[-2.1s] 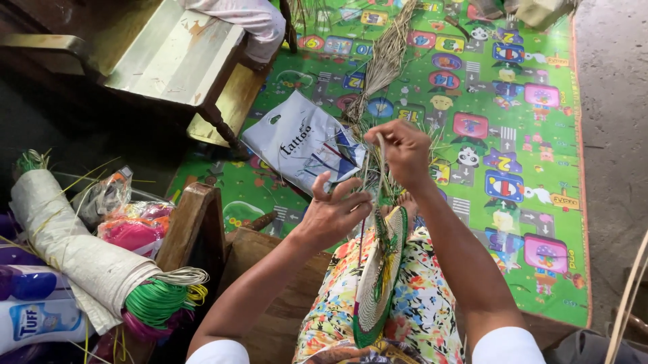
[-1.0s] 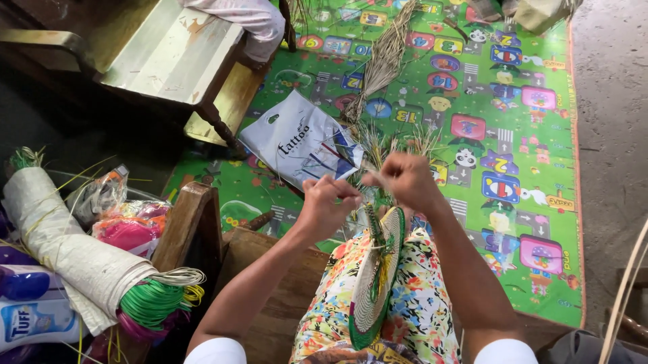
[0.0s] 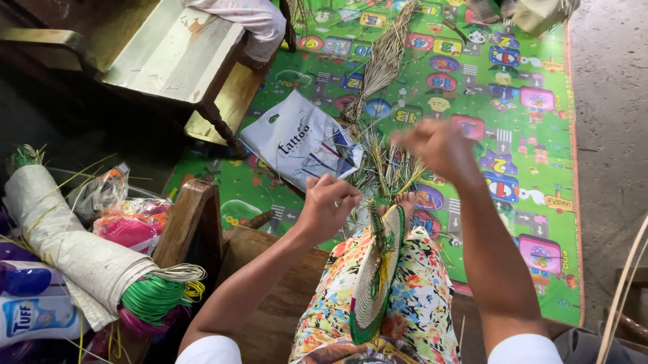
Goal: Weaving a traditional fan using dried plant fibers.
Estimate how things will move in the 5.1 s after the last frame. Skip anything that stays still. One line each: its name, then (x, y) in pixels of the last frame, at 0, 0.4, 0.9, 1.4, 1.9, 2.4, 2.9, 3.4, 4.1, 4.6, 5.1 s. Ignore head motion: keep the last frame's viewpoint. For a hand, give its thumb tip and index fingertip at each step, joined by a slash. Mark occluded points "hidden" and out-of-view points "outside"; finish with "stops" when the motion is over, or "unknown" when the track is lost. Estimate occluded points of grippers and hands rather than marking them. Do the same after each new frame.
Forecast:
woven fiber fan: (376, 271) (374, 275) (377, 274) (373, 275) (376, 273) (376, 275) (377, 275) (379, 278) (380, 276) (382, 277) (393, 271)
pale binding strip: (390, 162) (351, 190) (375, 167) (358, 203) (383, 150) (395, 210) (437, 259) (390, 214) (498, 199) (430, 151) (426, 184)
left hand: (360, 200)/(358, 198) (358, 193)/(356, 191) (363, 205)/(363, 210) (359, 195)/(357, 192) (356, 201)/(358, 206) (367, 193)/(365, 179) (367, 191)/(365, 191) (377, 204)/(377, 214) (379, 200)/(380, 199) (396, 201)/(388, 198) (396, 196)/(400, 194)
right hand: (398, 140)/(406, 145) (358, 206)/(355, 203) (357, 146)/(359, 147) (357, 206)/(352, 207) (373, 128)/(372, 129) (397, 200)/(399, 201) (455, 278)/(446, 277) (387, 212)/(391, 222) (482, 210)/(472, 173) (410, 147)/(414, 156) (510, 222)/(515, 226)

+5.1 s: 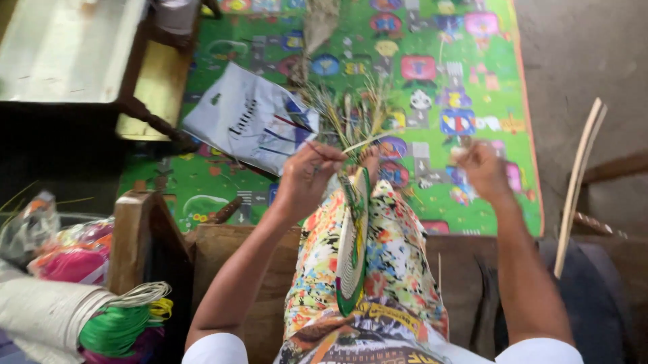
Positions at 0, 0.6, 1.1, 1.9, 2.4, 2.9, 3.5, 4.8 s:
woven fiber fan: (352, 241) (375, 240) (374, 242) (364, 249) (362, 243) (347, 241) (342, 215) (361, 234)
curved dark knife: (482, 298) (483, 285) (483, 213) (422, 122) (393, 175) (445, 133) (473, 207) (479, 268)
pale binding strip: (367, 143) (382, 161) (382, 156) (498, 294) (487, 273) hidden hidden hidden
left hand: (339, 162)/(343, 160) (355, 159)/(353, 164) (376, 142)/(370, 141) (361, 100)/(362, 103) (372, 109)/(373, 108) (312, 159)/(308, 150) (344, 171)/(328, 174) (368, 168)/(375, 156)
right hand: (462, 159)/(467, 162) (472, 292)/(487, 292) (477, 219)/(477, 212) (396, 106)/(391, 93) (386, 149)/(376, 127) (408, 115)/(423, 115) (474, 215)/(479, 216) (434, 275)/(439, 274)

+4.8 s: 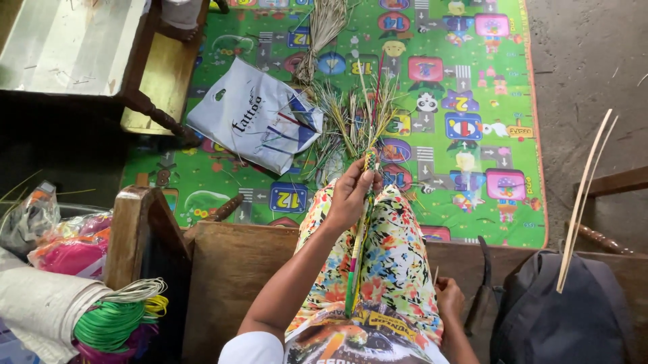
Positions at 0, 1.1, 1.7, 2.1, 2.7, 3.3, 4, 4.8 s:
woven fiber fan: (358, 243) (347, 247) (343, 248) (344, 249) (346, 250) (344, 251) (338, 261) (331, 262)
pale binding strip: (436, 276) (349, 187) (344, 234) (350, 238) (354, 221) (345, 212) (323, 211) (288, 210)
left hand: (370, 174)/(378, 161) (342, 161)/(350, 155) (344, 156)/(351, 147) (344, 158)/(353, 151) (343, 158)/(351, 152) (339, 158)/(348, 152) (334, 136)/(317, 122) (316, 225)/(325, 219)
right hand: (433, 283)/(438, 282) (376, 184)/(371, 190) (352, 178)/(356, 194) (356, 177)/(360, 194) (352, 177)/(361, 190) (348, 172)/(355, 187) (327, 188)/(337, 201) (338, 183)/(343, 200)

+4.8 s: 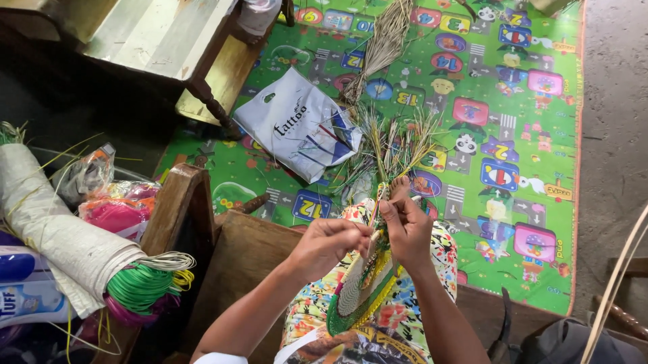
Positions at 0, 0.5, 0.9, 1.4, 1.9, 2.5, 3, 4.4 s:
pale binding strip: (377, 210) (396, 202) (397, 201) (402, 206) (393, 267) (394, 273) (402, 206) (394, 279)
left hand: (358, 236)/(367, 232) (370, 243)/(365, 239) (373, 184)/(362, 187) (377, 182)/(366, 185) (379, 190)/(368, 191) (373, 192)/(368, 189) (372, 195)/(368, 192) (364, 202)/(361, 190)
right hand: (384, 201)/(384, 218) (379, 203)/(379, 219) (379, 203)/(381, 224) (383, 204)/(381, 225) (381, 207)/(376, 227) (378, 208)/(376, 228) (378, 209)/(379, 231) (372, 212)/(379, 232)

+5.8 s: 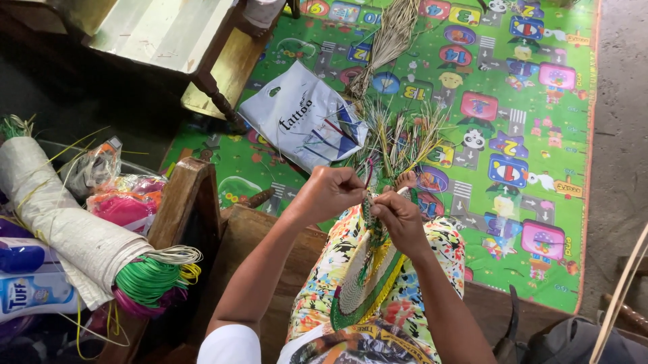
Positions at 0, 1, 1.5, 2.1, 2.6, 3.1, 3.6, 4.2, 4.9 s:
left hand: (363, 191)/(363, 190) (363, 199)/(360, 197) (355, 173)/(345, 146) (356, 220)/(369, 208) (360, 243)/(357, 241) (356, 190)/(349, 190) (355, 190)/(349, 191) (357, 191)/(350, 192) (362, 194)/(353, 195)
right hand: (369, 202)/(374, 213) (372, 206)/(377, 225) (367, 209)/(377, 227) (365, 204)/(370, 221) (364, 204)/(369, 218) (367, 204)/(373, 216) (366, 206)/(373, 221) (367, 208)/(371, 215) (372, 208)/(373, 221)

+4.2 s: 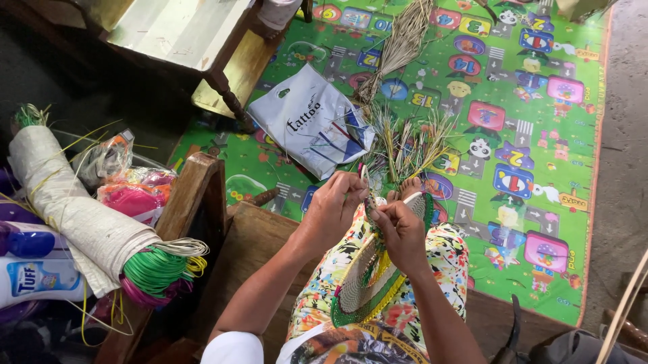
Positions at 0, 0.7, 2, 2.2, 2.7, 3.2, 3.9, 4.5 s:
woven fiber fan: (373, 265) (373, 266) (375, 264) (378, 266) (376, 265) (384, 263) stops
pale binding strip: (410, 198) (405, 197) (394, 253) (401, 251) (401, 248) (402, 190) (418, 207) (417, 199)
left hand: (365, 192)/(358, 193) (369, 195)/(361, 196) (385, 189)/(375, 187) (393, 208)/(380, 190) (397, 192)/(394, 190) (409, 211)/(404, 212) (417, 239)/(413, 237) (408, 215)/(403, 198)
right hand: (373, 210)/(377, 217) (378, 211)/(379, 224) (396, 205)/(387, 217) (404, 203)/(393, 214) (403, 201)/(390, 211) (400, 179)/(397, 161) (422, 186)/(427, 180) (404, 212)/(408, 222)

